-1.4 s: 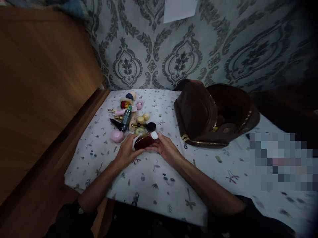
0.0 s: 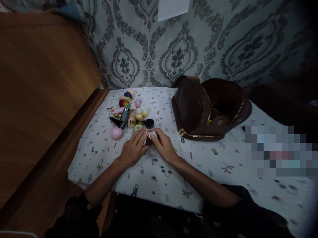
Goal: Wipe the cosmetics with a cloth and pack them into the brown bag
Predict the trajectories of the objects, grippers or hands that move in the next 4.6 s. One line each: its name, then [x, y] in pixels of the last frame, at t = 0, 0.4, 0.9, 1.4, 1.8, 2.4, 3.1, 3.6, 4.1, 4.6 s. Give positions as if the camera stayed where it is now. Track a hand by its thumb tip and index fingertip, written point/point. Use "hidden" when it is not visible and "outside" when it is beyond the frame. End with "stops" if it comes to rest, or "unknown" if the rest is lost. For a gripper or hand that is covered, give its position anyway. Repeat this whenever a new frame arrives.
amber bottle with white cap: [149, 138] [147, 137] [146, 138] [143, 141] [141, 143] [144, 142] [140, 139] [142, 138] [143, 138] [149, 143]
white wiping cloth: [146, 138] [141, 139] [136, 144] [140, 134] [134, 137] [143, 138] [143, 142] [132, 142] [133, 140] [149, 136]
left hand: [147, 145]/[149, 130] [144, 143]/[144, 129] [140, 153]/[136, 136] [136, 138]/[140, 129] [130, 142]/[135, 136] [138, 146]/[145, 136] [134, 150]/[147, 142] [126, 150]/[135, 143] [132, 143]/[136, 134] [150, 144]/[148, 136]
right hand: [150, 134]/[148, 135] [152, 134]/[149, 134] [153, 131]/[149, 132] [150, 138]/[147, 130] [150, 139]/[144, 132] [148, 138]/[146, 134] [149, 134]/[152, 138] [147, 136]/[149, 135] [150, 132]/[152, 136] [149, 136]/[152, 141]

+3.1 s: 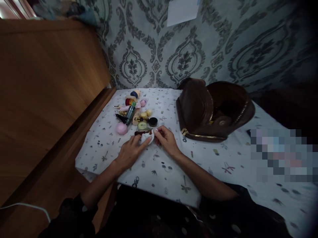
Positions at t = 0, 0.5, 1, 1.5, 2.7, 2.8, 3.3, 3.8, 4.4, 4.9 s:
amber bottle with white cap: [144, 134] [145, 133] [147, 134] [151, 138] [160, 131] [160, 130] [163, 141] [158, 147] [161, 141] [163, 137]
white wiping cloth: [146, 138] [136, 138] [137, 135] [152, 133] hidden hidden [155, 125] [155, 126] stops
left hand: [137, 145]/[150, 138] [130, 144]/[139, 139] [136, 138]/[140, 130] [153, 140]/[151, 132] [154, 119]/[153, 127] [154, 119]/[154, 126] [159, 129]/[163, 128] [157, 129]/[153, 138] [156, 125]/[159, 126] [153, 129]/[156, 121]
right hand: [153, 130]/[155, 134] [151, 132]/[152, 131] [153, 129]/[155, 132] [152, 132]/[155, 137] [160, 132]/[157, 126] [162, 130]/[158, 124] [163, 129]/[155, 133] [156, 141]/[157, 142] [158, 135]/[157, 135] [162, 129]/[159, 132]

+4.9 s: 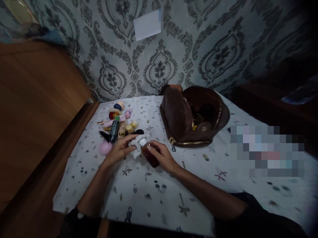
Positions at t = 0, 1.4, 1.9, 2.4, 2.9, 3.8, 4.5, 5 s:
amber bottle with white cap: [149, 153] [146, 155] [148, 156] [146, 158] [145, 157] [147, 152] [157, 153] [154, 153]
white wiping cloth: [138, 144] [132, 149] [134, 144] [141, 152] [134, 147] [142, 142] [150, 152] [143, 156]
left hand: [137, 147]/[140, 136] [136, 142]/[136, 144] [137, 146]/[143, 137] [142, 146]/[142, 152] [134, 138]/[137, 145] [142, 146]/[143, 142] [151, 156]/[151, 153] [142, 161]/[144, 154]
right hand: [146, 145]/[144, 148] [142, 156]/[141, 150] [144, 151]/[143, 150] [141, 158]/[141, 155] [143, 154]/[142, 149] [146, 146]/[142, 134] [157, 143]/[155, 139] [161, 144]/[157, 139]

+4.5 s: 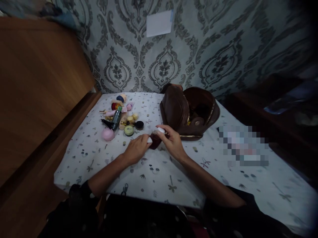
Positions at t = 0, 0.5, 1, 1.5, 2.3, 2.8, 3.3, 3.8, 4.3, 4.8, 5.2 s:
amber bottle with white cap: [156, 139] [153, 139] [150, 144] [152, 144] [150, 148] [152, 147] [154, 148] [153, 150] [155, 149] [157, 152] [159, 152]
white wiping cloth: [149, 140] [142, 143] [143, 142] [147, 141] [146, 143] [143, 155] [152, 147] [148, 143] [146, 155] [151, 146] [152, 164]
left hand: [150, 144]/[150, 141] [141, 147]/[143, 142] [143, 146]/[144, 139] [146, 143]/[150, 140] [145, 146]/[149, 143] [139, 157]/[146, 159] [148, 149]/[155, 150] [146, 145]/[151, 144] [142, 157]/[148, 159] [148, 149]/[154, 147] [146, 164]/[153, 167]
right hand: [157, 131]/[155, 128] [161, 131]/[157, 128] [154, 138]/[150, 131] [155, 138]/[153, 136] [155, 138]/[153, 134] [155, 138]/[154, 134] [155, 140]/[153, 134] [156, 141]/[151, 135] [156, 139]/[153, 135] [157, 142]/[153, 136] [157, 141]/[156, 137]

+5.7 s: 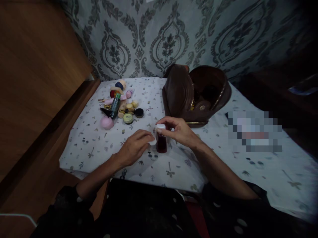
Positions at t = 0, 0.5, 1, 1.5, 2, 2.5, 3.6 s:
amber bottle with white cap: [161, 139] [158, 135] [160, 137] [163, 138] [161, 136] [160, 133] [150, 123]
white wiping cloth: [152, 141] [151, 146] [155, 132] [154, 131] [154, 134] [150, 141] [147, 135]
left hand: [148, 141]/[157, 141] [145, 147]/[153, 149] [151, 132]/[159, 131] [152, 132]/[157, 129] [152, 135]/[158, 133] [148, 145]/[155, 143] [143, 123]/[142, 120]
right hand: [156, 130]/[156, 126] [160, 125]/[157, 122] [159, 129]/[156, 124] [164, 131]/[160, 126] [160, 129]/[166, 126] [159, 121]/[167, 125] [159, 125]/[161, 120]

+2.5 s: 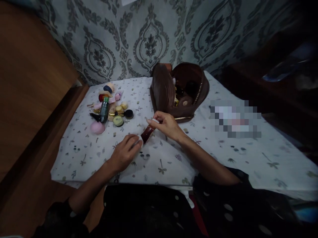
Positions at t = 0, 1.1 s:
amber bottle with white cap: [148, 132] [136, 123]
left hand: [137, 145]/[144, 143] [130, 125]/[130, 122]
right hand: [146, 120]/[155, 123] [144, 124]/[146, 120]

